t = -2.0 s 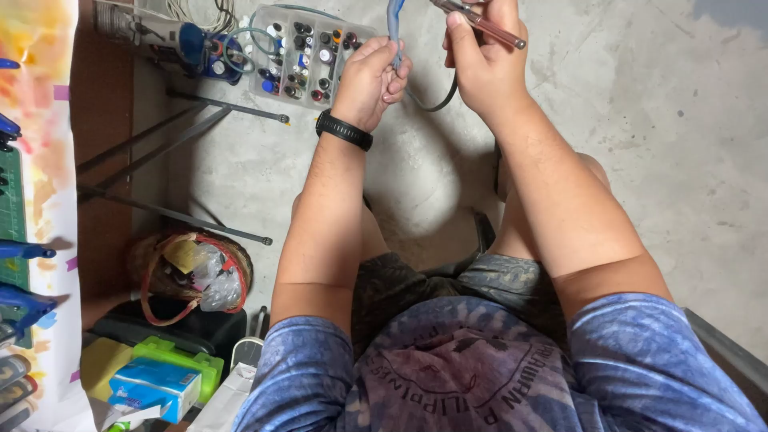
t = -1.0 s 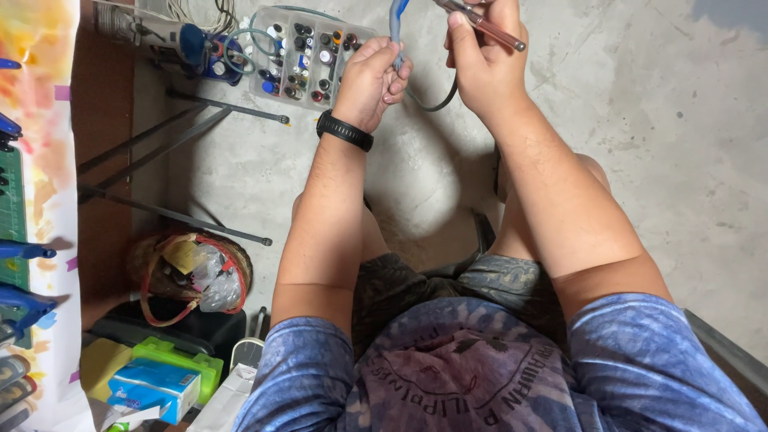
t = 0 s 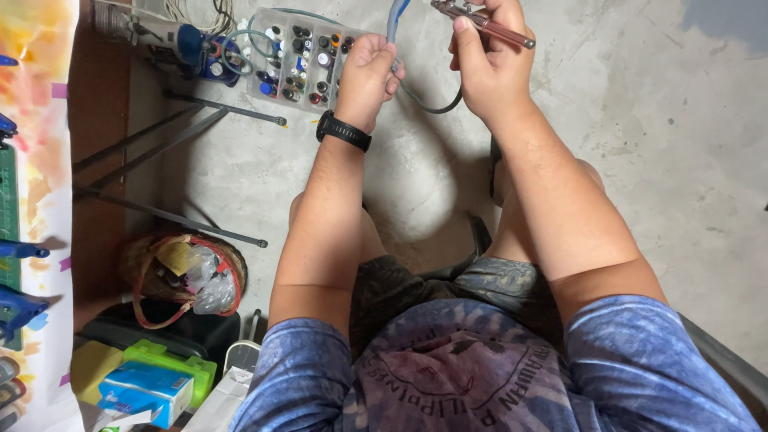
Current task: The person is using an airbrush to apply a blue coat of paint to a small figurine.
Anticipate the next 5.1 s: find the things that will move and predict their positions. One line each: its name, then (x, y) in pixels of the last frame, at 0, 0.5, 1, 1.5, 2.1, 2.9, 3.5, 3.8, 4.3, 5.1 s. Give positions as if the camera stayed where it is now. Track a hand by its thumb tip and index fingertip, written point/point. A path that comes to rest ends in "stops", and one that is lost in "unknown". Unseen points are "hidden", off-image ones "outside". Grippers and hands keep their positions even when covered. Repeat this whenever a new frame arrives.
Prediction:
airbrush with red handle and blue paint cup: (481, 22) (472, 28) (474, 27) (462, 37) (480, 20) stops
blue and grey figurine piece: (394, 17) (396, 16) (402, 7) (402, 7) (407, 9) (403, 11) stops
left hand: (391, 47)/(392, 51) (392, 47)/(393, 51) (392, 48)/(393, 51) (393, 46)/(392, 49) (395, 47)/(394, 50) (394, 47)/(398, 51) (388, 46)/(388, 45) (378, 41)/(377, 39) stops
right hand: (463, 19)/(469, 14) (456, 24)/(465, 14) (457, 24)/(468, 12) (445, 36)/(453, 22) (464, 18)/(474, 7) stops

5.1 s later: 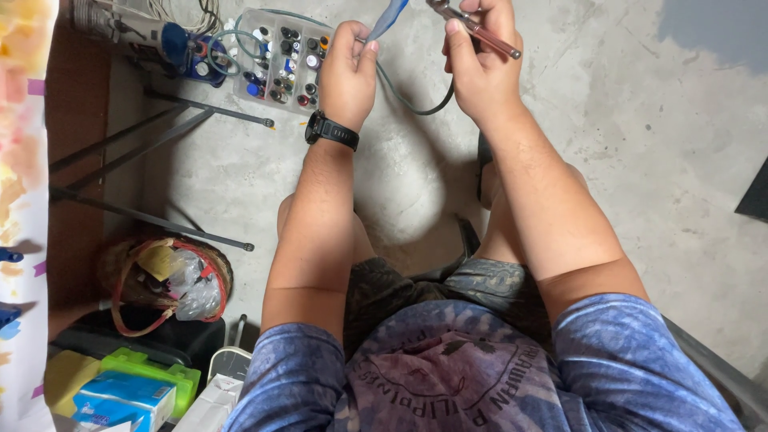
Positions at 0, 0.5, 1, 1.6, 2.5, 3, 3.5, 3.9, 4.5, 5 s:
right hand: (456, 23)/(466, 13) (448, 31)/(457, 21) (445, 33)/(453, 24) (443, 35)/(452, 23) (459, 21)/(468, 11) (452, 27)/(461, 17) (446, 31)/(453, 23) (453, 23)/(463, 16) (458, 19)/(467, 17) (453, 24)/(461, 19)

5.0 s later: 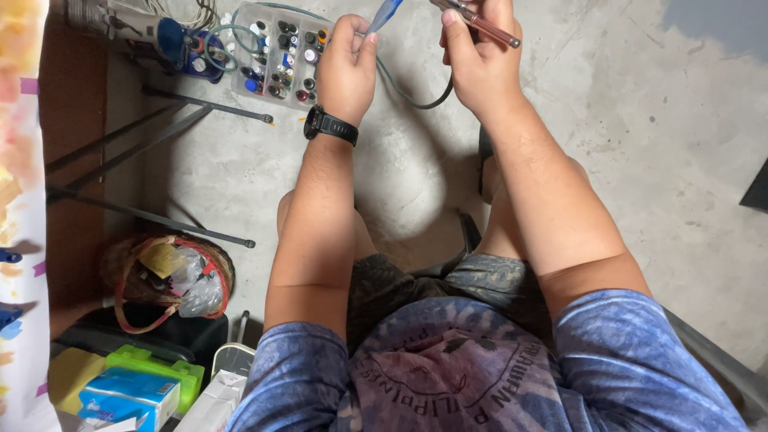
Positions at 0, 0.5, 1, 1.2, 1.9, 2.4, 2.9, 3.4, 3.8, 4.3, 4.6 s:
airbrush with red handle and blue paint cup: (470, 17) (468, 18) (454, 28) (477, 17) (473, 17) (471, 20) (468, 21) (469, 21) (465, 22) (457, 29) (455, 29)
right hand: (451, 14)/(459, 9) (450, 15)/(458, 12) (440, 28)/(448, 16) (456, 12)/(468, 12) (457, 17)/(460, 1) (453, 17)/(462, 7) (450, 18)/(459, 8) (450, 17)/(459, 8) (448, 19)/(457, 9) (443, 26)/(449, 16) (440, 28)/(446, 17)

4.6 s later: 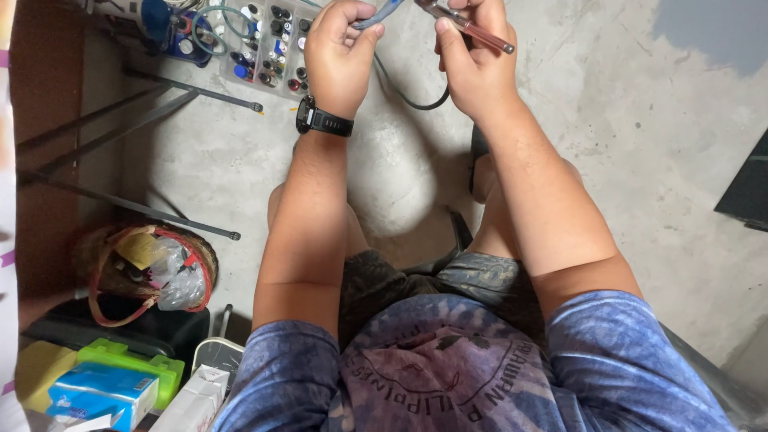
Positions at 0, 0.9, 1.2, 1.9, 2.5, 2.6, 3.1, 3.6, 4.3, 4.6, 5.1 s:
airbrush with red handle and blue paint cup: (462, 24) (482, 16) (481, 16) (478, 17) (468, 23) (464, 25) (449, 31) (441, 37) (447, 30) (439, 33) (439, 31)
blue and grey figurine piece: (385, 11) (391, 12) (393, 11) outside outside outside outside outside outside outside outside
left hand: (376, 29)/(372, 14) (377, 33)/(378, 19) (380, 33)/(382, 21) (373, 20)/(360, 7) (358, 9)/(357, 17) (362, 11)/(359, 22) (361, 9)/(359, 24) (364, 9)/(360, 24) (355, 14)/(354, 33) (366, 24)/(365, 34) (372, 27)/(369, 36)
right hand: (447, 22)/(454, 11) (461, 9)/(470, 6) (463, 8)/(471, 4) (462, 12)/outside (450, 21)/(458, 1) (445, 23)/(456, 9) (433, 30)/(443, 16) (424, 35)/(434, 23) (430, 29)/(437, 9) (422, 33)/(428, 11) (422, 29)/(432, 16)

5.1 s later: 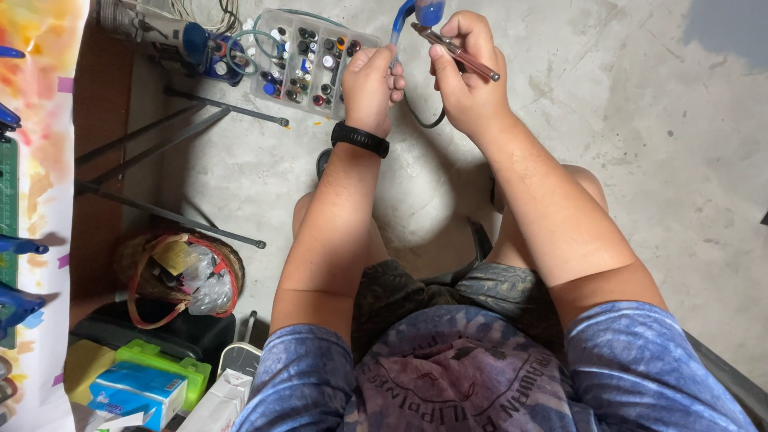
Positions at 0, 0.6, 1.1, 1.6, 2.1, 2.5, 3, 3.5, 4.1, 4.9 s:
left hand: (391, 47)/(388, 55) (391, 46)/(387, 55) (392, 45)/(387, 57) (393, 46)/(386, 56) (395, 46)/(395, 54) (393, 46)/(402, 53) stops

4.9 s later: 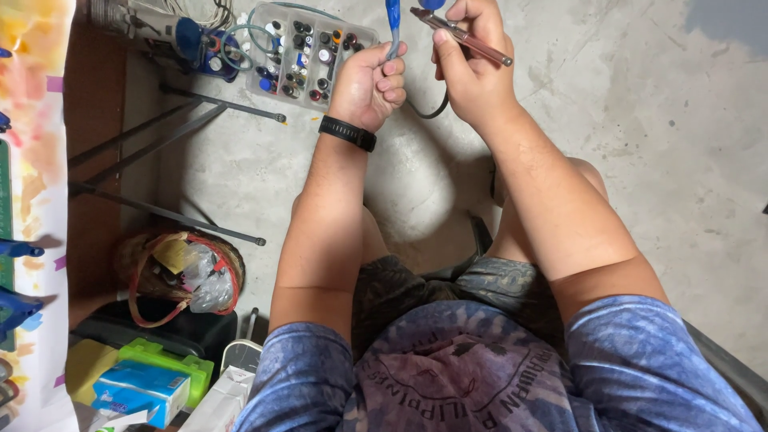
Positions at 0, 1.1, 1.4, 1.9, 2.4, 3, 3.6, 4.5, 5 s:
airbrush with red handle and blue paint cup: (460, 35) (458, 39) (452, 41) (446, 44) (471, 32) (489, 19) (483, 20) outside (475, 32)
blue and grey figurine piece: (394, 14) (397, 19) (395, 18) (392, 18) (397, 20) (402, 13) (434, 35) (417, 6) (402, 11)
left hand: (390, 44)/(400, 47) (392, 44)/(404, 49) (390, 43)/(402, 48) (388, 42)/(400, 44) (393, 43)/(403, 45) (395, 47)/(404, 52) (410, 65)/(414, 72) (392, 42)/(398, 48) (391, 35)/(390, 41)
right hand: (441, 33)/(452, 22) (440, 36)/(449, 28) (434, 40)/(443, 31) (430, 43)/(439, 32) (450, 21)/(460, 18) (470, 9)/outside (452, 25)/(453, 2) outside (461, 32)/(468, 11)

